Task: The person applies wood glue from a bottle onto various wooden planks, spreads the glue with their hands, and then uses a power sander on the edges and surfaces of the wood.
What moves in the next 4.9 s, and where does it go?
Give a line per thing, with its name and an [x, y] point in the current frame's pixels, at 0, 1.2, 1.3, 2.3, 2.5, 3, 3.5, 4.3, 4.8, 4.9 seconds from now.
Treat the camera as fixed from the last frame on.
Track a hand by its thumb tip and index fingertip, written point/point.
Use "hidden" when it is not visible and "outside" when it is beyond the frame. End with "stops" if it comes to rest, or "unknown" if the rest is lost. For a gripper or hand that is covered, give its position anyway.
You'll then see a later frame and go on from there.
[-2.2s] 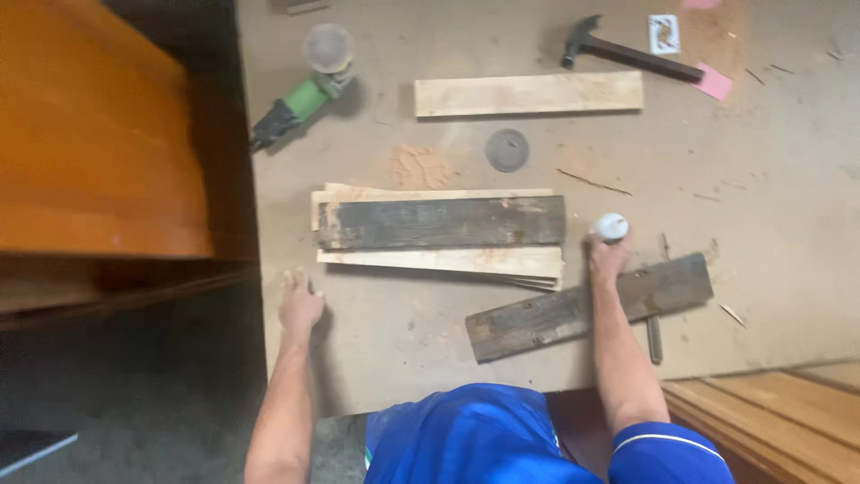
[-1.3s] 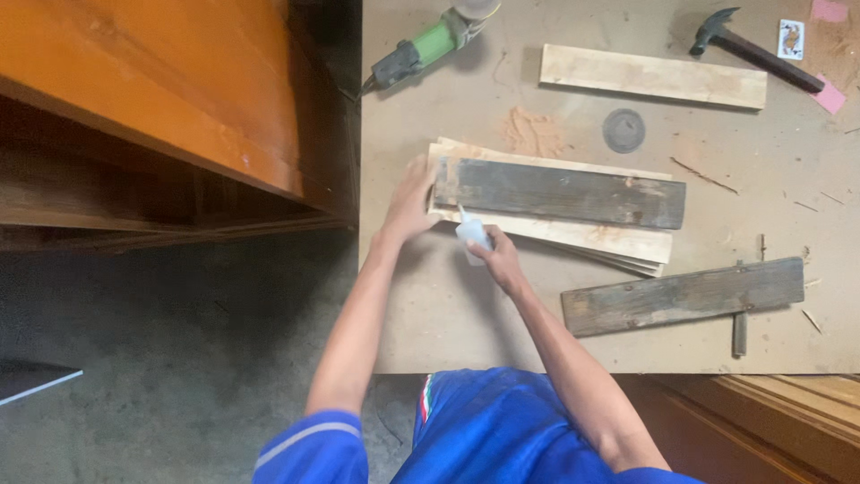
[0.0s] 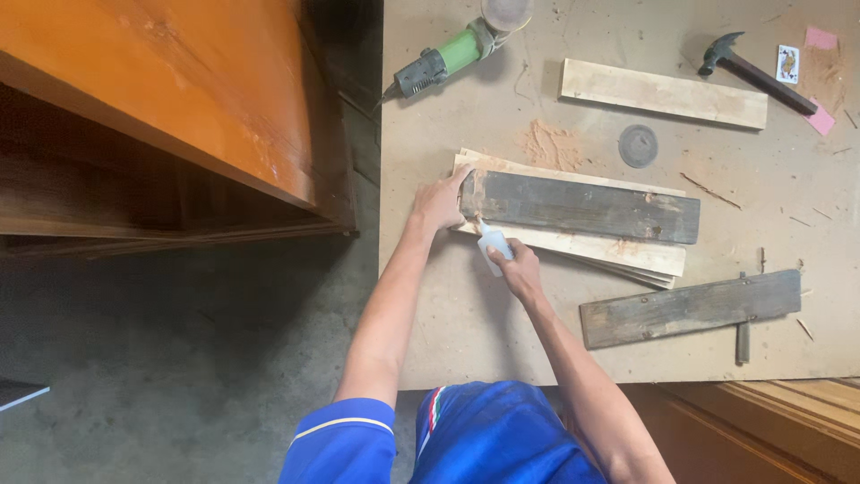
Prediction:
white plastic glue bottle: [493, 247] [495, 247] [495, 247] [502, 231] [520, 190] [507, 169] [504, 166] [509, 164] [507, 159] [520, 151]
right hand: [490, 247]/[499, 245] [489, 241]/[498, 244] [490, 241]/[499, 244] [498, 234]/[503, 226] [516, 209]/[530, 187] [522, 176]/[508, 151] [517, 177]/[502, 151] [518, 173]/[499, 151] [518, 171]/[506, 140] [524, 169]/[523, 136]

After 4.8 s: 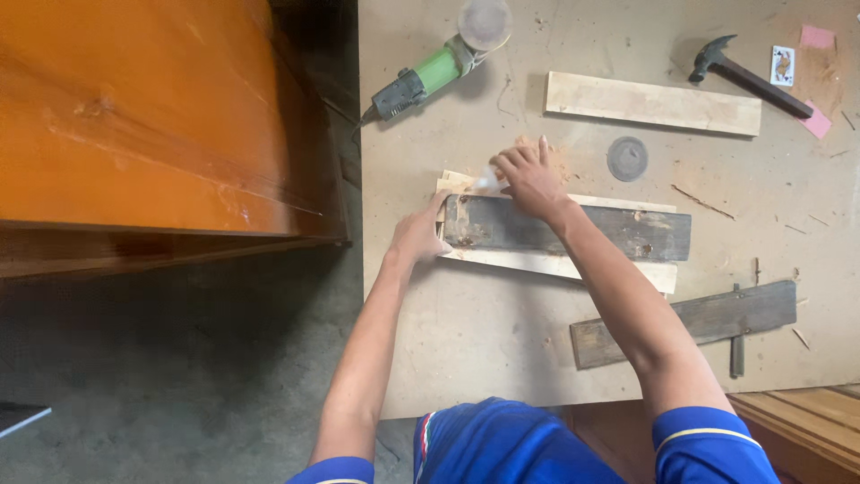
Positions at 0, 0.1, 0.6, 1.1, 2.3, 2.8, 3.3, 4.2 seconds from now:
white plastic glue bottle: [490, 179] [504, 170] [728, 228] [722, 259] [727, 267] stops
dark weathered plank with patched end: [567, 229] [567, 227] [572, 232] [567, 239] [658, 330] [661, 324] [685, 328] [697, 335]
pale plank with one grey-brown face: hidden hidden hidden [557, 215] [557, 215] [557, 215] [544, 211] [565, 259]
left hand: [444, 251]/[450, 192] [447, 253]/[449, 192] [457, 257]/[447, 195] [455, 290]/[443, 227] [468, 296]/[475, 292] [423, 226]/[402, 206] [427, 200]/[414, 193] [441, 273]/[429, 232]
right hand: [503, 190]/[490, 159] [509, 188]/[507, 154] [701, 224]/[746, 224] [699, 253]/[731, 259] [627, 340]/[621, 354] [654, 335]/[657, 344] [678, 341]/[683, 364] [655, 279]/[672, 271]

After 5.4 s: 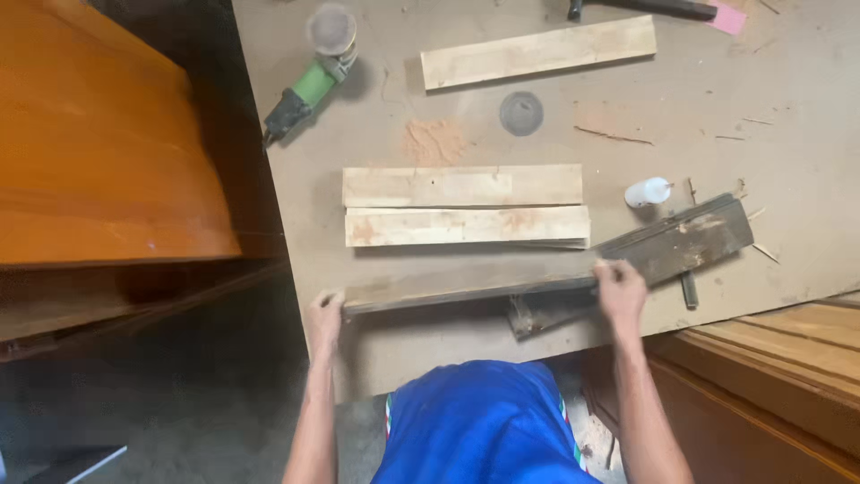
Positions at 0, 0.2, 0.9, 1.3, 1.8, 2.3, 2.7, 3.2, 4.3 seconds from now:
pale plank with one grey-brown face: [470, 285] [431, 303] [375, 305] stops
pale plank with reddish filler stains: [466, 226] [466, 226] [466, 226] [465, 233] [433, 263] [423, 269] [465, 249] [457, 242] hidden
pale plank with small knot hole: [462, 186] [462, 186] [462, 186] [462, 186] [462, 186] [462, 186] [462, 186] [453, 182] [453, 242]
left hand: [345, 293]/[333, 288] [306, 323]/[306, 316] [340, 254]/[324, 243] [361, 232]/[350, 224] [292, 272]/[292, 265] [305, 285]/[298, 278] [353, 210]/[333, 201] [329, 177]/[315, 188] [353, 245]/[325, 228]
right hand: [594, 268]/[597, 270] [539, 287]/[550, 280] [566, 231]/[604, 220] [566, 231]/[588, 236] [551, 262]/[567, 252] [543, 260]/[555, 249] [573, 218]/[579, 221] [566, 156]/[580, 165] [555, 241]/[586, 222]

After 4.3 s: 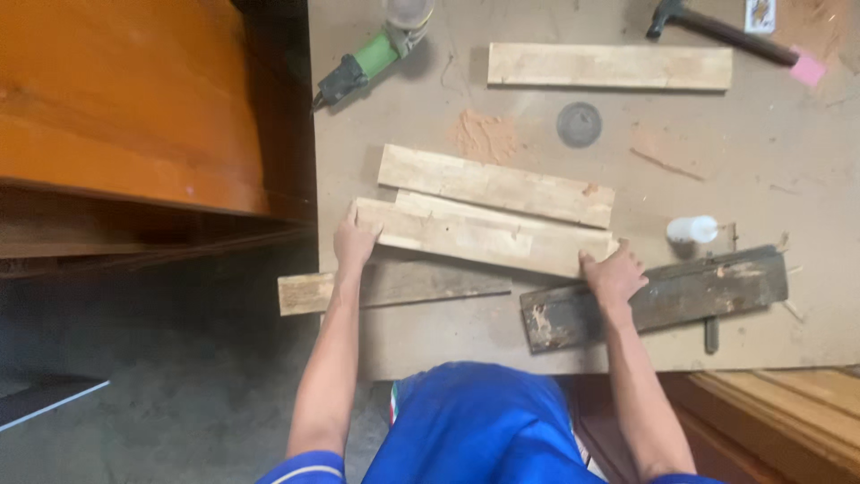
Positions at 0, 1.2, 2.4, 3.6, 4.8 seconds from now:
left hand: [381, 224]/[354, 202] [424, 257]/[434, 211] [437, 249]/[442, 210] [438, 228]/[443, 217] [443, 243]/[439, 216]
right hand: [586, 256]/[621, 243] [457, 132]/[467, 133] [447, 255]/[453, 237] [448, 265]/[451, 238] [488, 171]/[502, 139]

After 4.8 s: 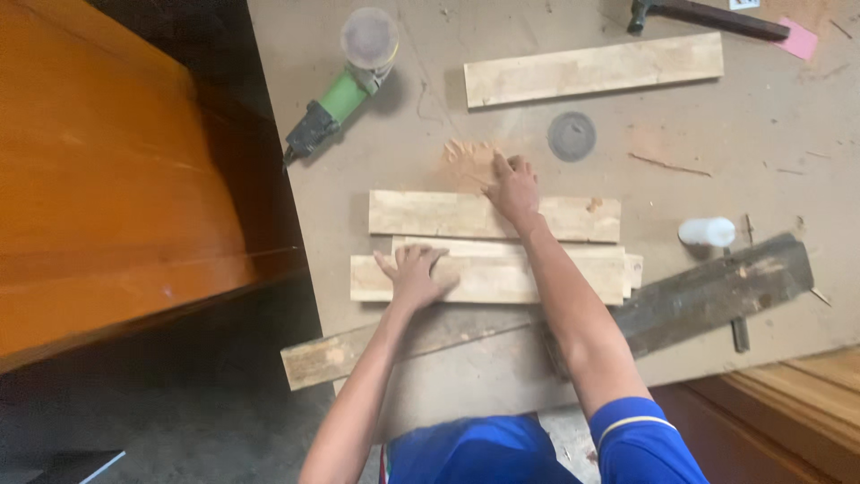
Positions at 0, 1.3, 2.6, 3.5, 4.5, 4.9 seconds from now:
left hand: [455, 284]/[445, 252] [443, 268]/[445, 255] [446, 264]/[449, 251] [440, 281]/[450, 255] stops
right hand: [486, 190]/[496, 155] [452, 267]/[462, 275] [453, 295]/[458, 276] [455, 290]/[458, 270] [457, 301]/[461, 280] [454, 303]/[456, 281]

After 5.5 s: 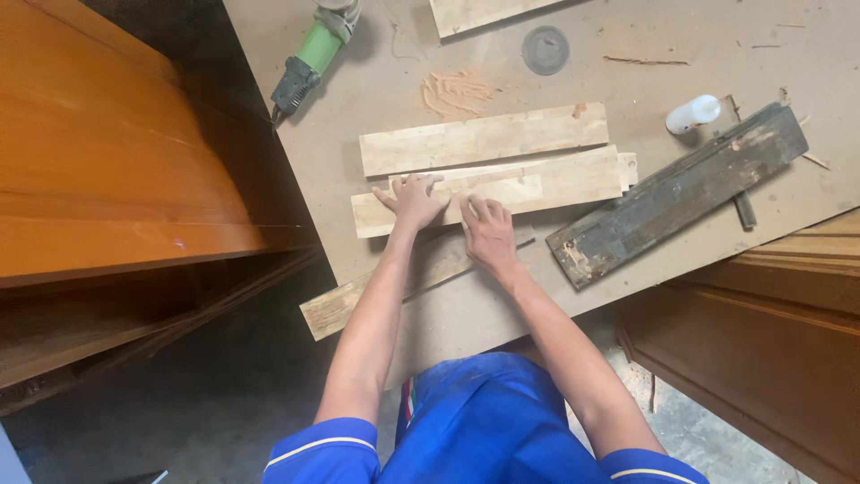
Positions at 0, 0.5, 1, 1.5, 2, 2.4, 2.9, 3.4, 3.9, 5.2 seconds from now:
white plastic glue bottle: [693, 114] [693, 114] [693, 114] [693, 114] [696, 116] [528, 201] [466, 234] [452, 233] [438, 231] [457, 223]
left hand: [445, 204]/[444, 181] [450, 182]/[442, 182] [462, 189]/[446, 177] [459, 199]/[439, 189] [439, 183]/[434, 190] [429, 174]/[428, 174] [431, 176]/[436, 168] [431, 174]/[437, 165] [431, 174]/[436, 165] [440, 228]/[441, 180]
right hand: [465, 223]/[461, 204] [466, 226]/[462, 204] [474, 225]/[468, 207] [644, 135]/[707, 138] [674, 111]/[708, 112] [510, 227]/[533, 199] [464, 236]/[491, 225] [466, 228]/[487, 221] [463, 227]/[482, 225] [472, 225]/[484, 215]

